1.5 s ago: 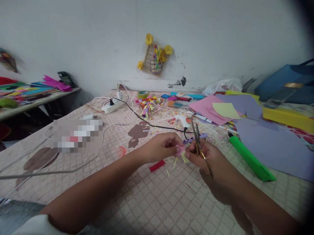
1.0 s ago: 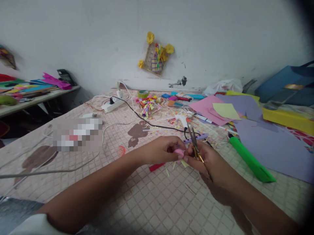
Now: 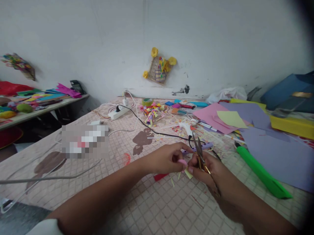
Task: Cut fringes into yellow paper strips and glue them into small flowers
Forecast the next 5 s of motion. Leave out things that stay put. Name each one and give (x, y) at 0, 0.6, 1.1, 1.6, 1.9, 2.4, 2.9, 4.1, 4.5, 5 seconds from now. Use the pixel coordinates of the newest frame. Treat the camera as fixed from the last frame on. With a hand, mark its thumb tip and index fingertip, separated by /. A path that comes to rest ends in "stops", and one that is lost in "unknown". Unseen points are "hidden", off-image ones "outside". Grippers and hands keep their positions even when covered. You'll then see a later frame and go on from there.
gold-handled scissors: (201, 159) (201, 159) (201, 157) (201, 158) (208, 156) (206, 156) (206, 155) (205, 156) (210, 155) (206, 157)
small pink paper circle: (183, 163) (183, 164) (183, 162) (185, 163) (188, 160) (185, 158) (185, 157) (186, 161) stops
left hand: (184, 167)/(193, 155) (185, 166)/(194, 155) (185, 167)/(194, 153) (189, 170)/(195, 156) (193, 165)/(192, 157) (188, 163)/(181, 165) (187, 161)/(181, 164) (187, 168)/(182, 170) (191, 158)/(183, 168) (191, 166)/(184, 169)
right hand: (190, 168)/(194, 168) (189, 167)/(194, 167) (187, 165)/(191, 165) (187, 167)/(193, 166) (189, 164)/(197, 163) (188, 163)/(196, 162) (190, 159)/(198, 163) (187, 163)/(193, 162) (190, 160)/(197, 159) (187, 162)/(195, 161)

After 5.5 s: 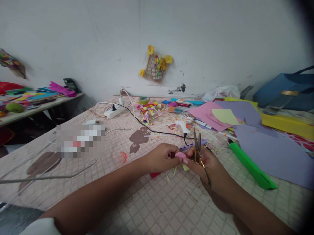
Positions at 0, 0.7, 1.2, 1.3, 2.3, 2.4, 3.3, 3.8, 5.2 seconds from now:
gold-handled scissors: (199, 154) (196, 156) (197, 156) (196, 156) (197, 155) (197, 155) (196, 156) (197, 155) (192, 159)
small pink paper circle: (181, 156) (180, 154) (179, 153) (179, 153) (178, 151) (178, 150) (180, 160) (182, 157) (175, 138)
left hand: (182, 160)/(177, 164) (180, 159)/(174, 162) (180, 158)/(174, 161) (180, 158)/(174, 161) (179, 156)/(173, 158) (180, 155)/(174, 157) (181, 165)/(175, 168) (185, 156)/(179, 158) (177, 139)/(173, 142)

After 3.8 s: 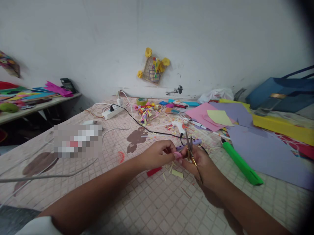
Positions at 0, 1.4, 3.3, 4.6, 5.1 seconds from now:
gold-handled scissors: (191, 153) (187, 158) (184, 158) (191, 165) (192, 165)
small pink paper circle: (178, 155) (170, 137) (172, 140) (165, 146) (164, 146)
left hand: (180, 155)/(175, 157) (173, 139)/(168, 141) (175, 142)/(169, 146) (168, 145)/(163, 149) (168, 145)/(161, 149)
right hand: (177, 159)/(183, 158) (177, 160)/(180, 159) (176, 162)/(180, 163) (181, 171)/(194, 174) (183, 171)/(194, 174)

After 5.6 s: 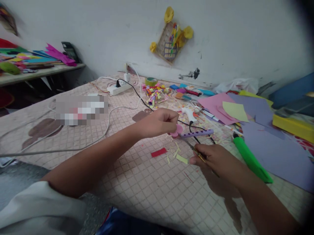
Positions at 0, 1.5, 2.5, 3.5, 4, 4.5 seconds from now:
gold-handled scissors: (198, 153) (215, 137) (225, 140) (209, 144) (210, 142) (211, 140)
small pink paper circle: (177, 130) (185, 126) (191, 136) (193, 134) (188, 124) (192, 135)
left hand: (179, 130)/(173, 132) (187, 129)/(179, 130) (191, 138)/(185, 141) (198, 137)/(187, 139) (190, 128)/(183, 131) (195, 137)/(186, 139)
right hand: (186, 158)/(198, 162) (199, 145)/(204, 145) (195, 143)/(204, 143) (194, 146)/(196, 147) unknown

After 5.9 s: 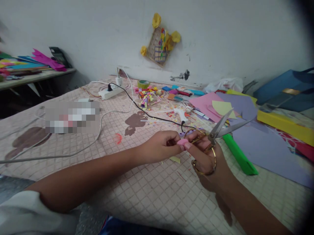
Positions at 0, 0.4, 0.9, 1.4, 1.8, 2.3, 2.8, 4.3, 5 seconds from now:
gold-handled scissors: (211, 138) (205, 140) (205, 139) (208, 138) (214, 137) (213, 137) (209, 138) (216, 138) (216, 138)
left hand: (187, 147)/(178, 150) (187, 141)/(178, 146) (185, 140)/(178, 144) (184, 146)/(177, 146) (183, 146)/(177, 148) (183, 150)/(178, 150) (187, 148)/(180, 149) stops
right hand: (184, 142)/(188, 139) (179, 149)/(183, 144) (181, 146)/(185, 143) (183, 146)/(186, 141) (186, 141)/(191, 140) (184, 143)/(190, 140) (183, 146)/(188, 141) (187, 140)/(193, 141) (188, 140)/(192, 140)

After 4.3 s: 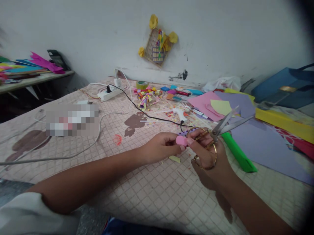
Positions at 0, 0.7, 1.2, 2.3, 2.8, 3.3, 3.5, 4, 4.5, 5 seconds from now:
gold-handled scissors: (214, 136) (214, 137) (214, 136) (198, 140) (200, 137) (200, 135) (200, 135) (189, 151) (190, 151) (194, 148)
small pink paper circle: (182, 140) (181, 139) (183, 140) (181, 149) (185, 146) (176, 145) (172, 136) (155, 118) (161, 123) (168, 130)
left hand: (187, 149)/(182, 153) (186, 149)/(182, 152) (186, 150)/(179, 150) (185, 144)/(183, 141) (185, 153)/(186, 144) (179, 148)/(181, 148) (176, 139)/(176, 140) (156, 121)/(158, 123) (164, 125)/(165, 126) (172, 130)/(171, 133)
right hand: (186, 139)/(192, 140) (187, 139)/(190, 139) (185, 141)/(191, 139) (176, 152)/(180, 147) (194, 132)/(180, 140) unknown

